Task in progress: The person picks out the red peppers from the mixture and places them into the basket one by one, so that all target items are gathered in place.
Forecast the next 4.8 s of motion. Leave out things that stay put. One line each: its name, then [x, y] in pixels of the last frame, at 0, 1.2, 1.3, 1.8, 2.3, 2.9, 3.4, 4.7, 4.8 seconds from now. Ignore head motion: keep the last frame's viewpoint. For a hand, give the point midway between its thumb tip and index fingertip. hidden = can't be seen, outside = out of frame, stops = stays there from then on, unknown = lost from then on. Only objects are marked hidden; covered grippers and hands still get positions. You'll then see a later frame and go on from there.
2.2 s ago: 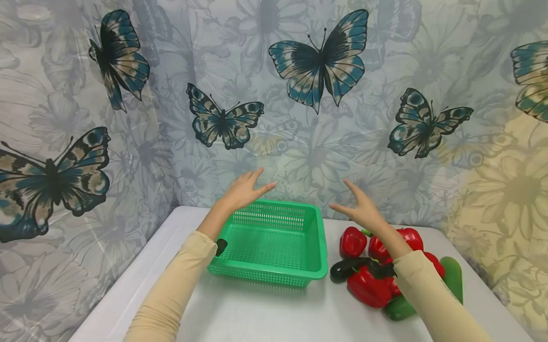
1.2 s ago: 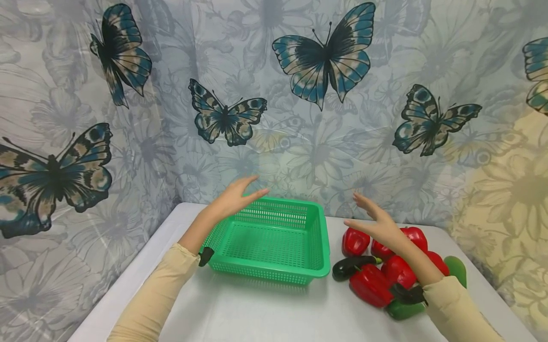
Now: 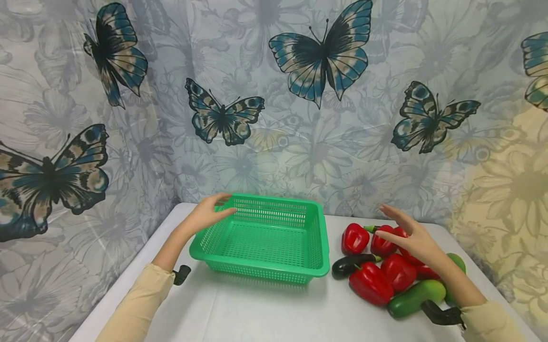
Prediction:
red bell pepper: [409, 242] [409, 242] [409, 242] [409, 242] [411, 241] [410, 241] [410, 241] [398, 227] [395, 226]
left hand: [241, 201] [217, 207] [215, 206] [210, 211] [210, 220] [207, 221] stops
right hand: [390, 219] [420, 223] [421, 224] [422, 231] [420, 236] [421, 237] [422, 236] [413, 224] [410, 222]

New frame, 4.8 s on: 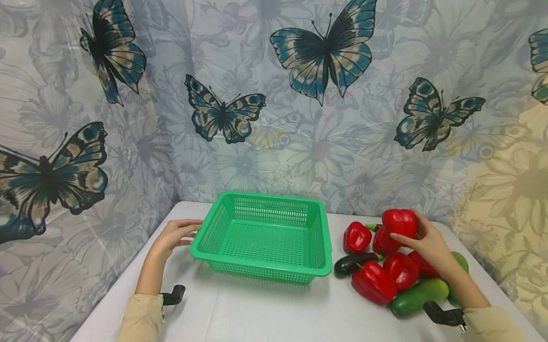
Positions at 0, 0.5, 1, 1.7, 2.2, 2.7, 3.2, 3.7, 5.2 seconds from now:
red bell pepper: [400, 225] [383, 219] [367, 212] [348, 207] [336, 206] [326, 205] [317, 205] [308, 209] [299, 221]
right hand: [413, 221] [396, 214] [380, 207] [359, 201] [348, 201] [336, 199] [325, 199] [316, 204] [308, 217]

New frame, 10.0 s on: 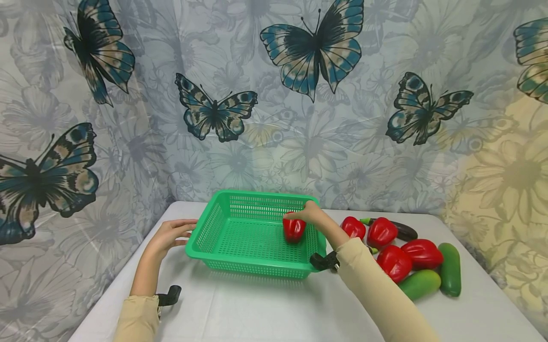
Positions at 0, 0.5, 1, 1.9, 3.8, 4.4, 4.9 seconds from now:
right hand: [302, 212] [302, 209] [311, 205] [352, 202] [432, 228] [438, 239] [437, 243]

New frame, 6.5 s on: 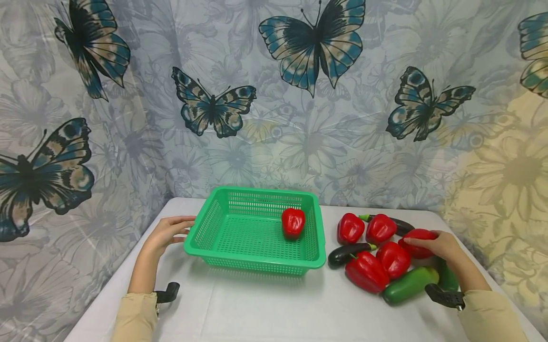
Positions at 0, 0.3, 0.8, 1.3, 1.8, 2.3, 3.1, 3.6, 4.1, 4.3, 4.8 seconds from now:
red bell pepper: [419, 243] [418, 238] [410, 225] [390, 218] [370, 213] [351, 206] [326, 200] [311, 198] [297, 198] [292, 198] [283, 200]
right hand: [431, 237] [431, 232] [420, 220] [402, 213] [381, 207] [362, 199] [337, 194] [320, 192] [306, 191] [301, 192] [290, 195]

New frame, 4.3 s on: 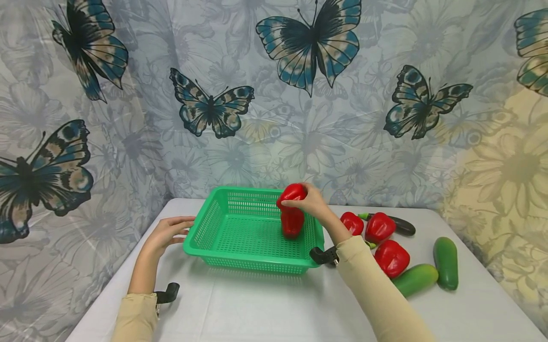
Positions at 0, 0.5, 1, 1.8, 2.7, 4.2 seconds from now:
red bell pepper: [291, 198] [282, 200] [274, 202] [269, 207] [270, 212] [272, 216]
right hand: [300, 191] [289, 194] [281, 198] [275, 202] [274, 208] [276, 212]

